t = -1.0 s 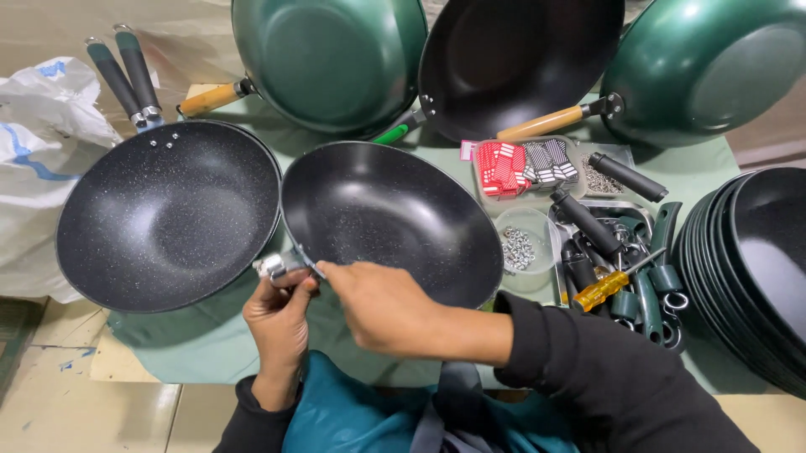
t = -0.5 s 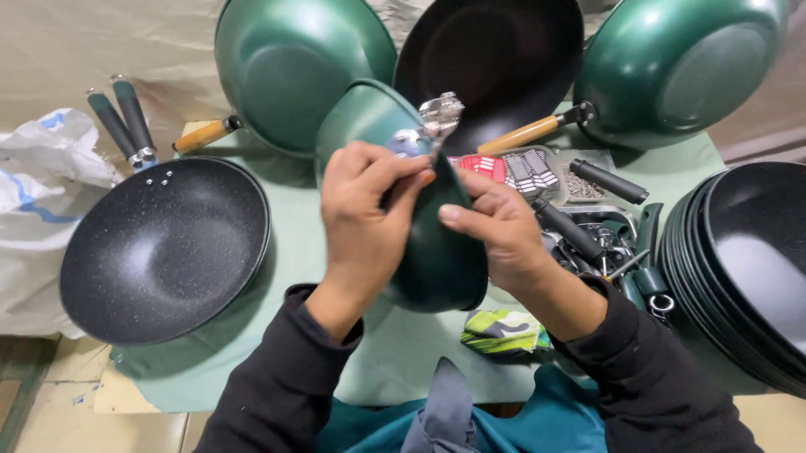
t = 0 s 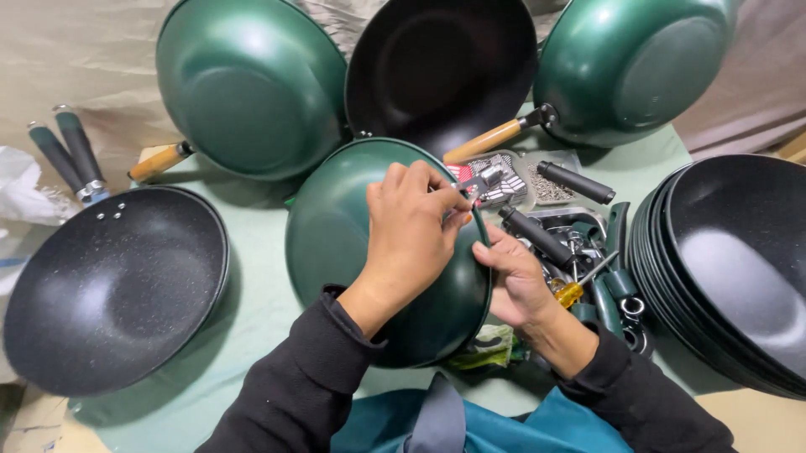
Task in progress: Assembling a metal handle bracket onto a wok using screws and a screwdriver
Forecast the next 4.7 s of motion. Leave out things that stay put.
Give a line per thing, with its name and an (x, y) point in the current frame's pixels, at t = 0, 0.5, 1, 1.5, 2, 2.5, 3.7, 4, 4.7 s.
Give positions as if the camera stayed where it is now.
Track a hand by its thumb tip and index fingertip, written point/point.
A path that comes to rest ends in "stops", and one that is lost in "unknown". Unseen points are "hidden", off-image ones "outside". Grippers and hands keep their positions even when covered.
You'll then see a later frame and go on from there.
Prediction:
metal handle bracket: (480, 184) (496, 188) stops
left hand: (464, 219)/(460, 213) (478, 216)/(472, 213) (471, 213)/(476, 211) (478, 209)/(473, 220) (478, 212)/(490, 203) (478, 216)/(490, 201) (485, 219)/(492, 194) (474, 207)/(491, 193) (478, 214)/(493, 196)
right hand: (472, 246)/(458, 225) (482, 246)/(469, 223) (482, 245)/(470, 225) (484, 252)/(469, 230) (485, 246)/(475, 226) stops

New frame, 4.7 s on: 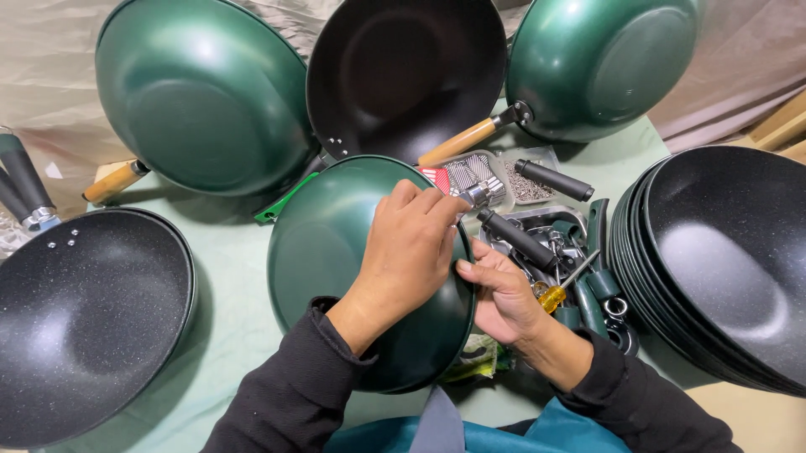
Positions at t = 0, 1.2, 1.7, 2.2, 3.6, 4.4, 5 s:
green wok with black speckled interior: (371, 273) (372, 273) (371, 273) (368, 273) (338, 267) (287, 291) (325, 305)
metal handle bracket: (469, 199) (470, 200) (471, 199) (467, 203) (385, 191) (177, 371) (209, 386)
left hand: (448, 230)/(463, 212) (447, 233)/(465, 211) (446, 234)/(463, 208) (434, 219)/(431, 215) (387, 234)/(361, 237) (212, 371)/(188, 359) (237, 383)/(228, 380)
right hand: (458, 264)/(443, 239) (458, 263)/(443, 238) (458, 265)/(444, 242) (453, 269)/(435, 242) (389, 270)/(378, 235) (258, 404)/(228, 375) (260, 418)/(237, 375)

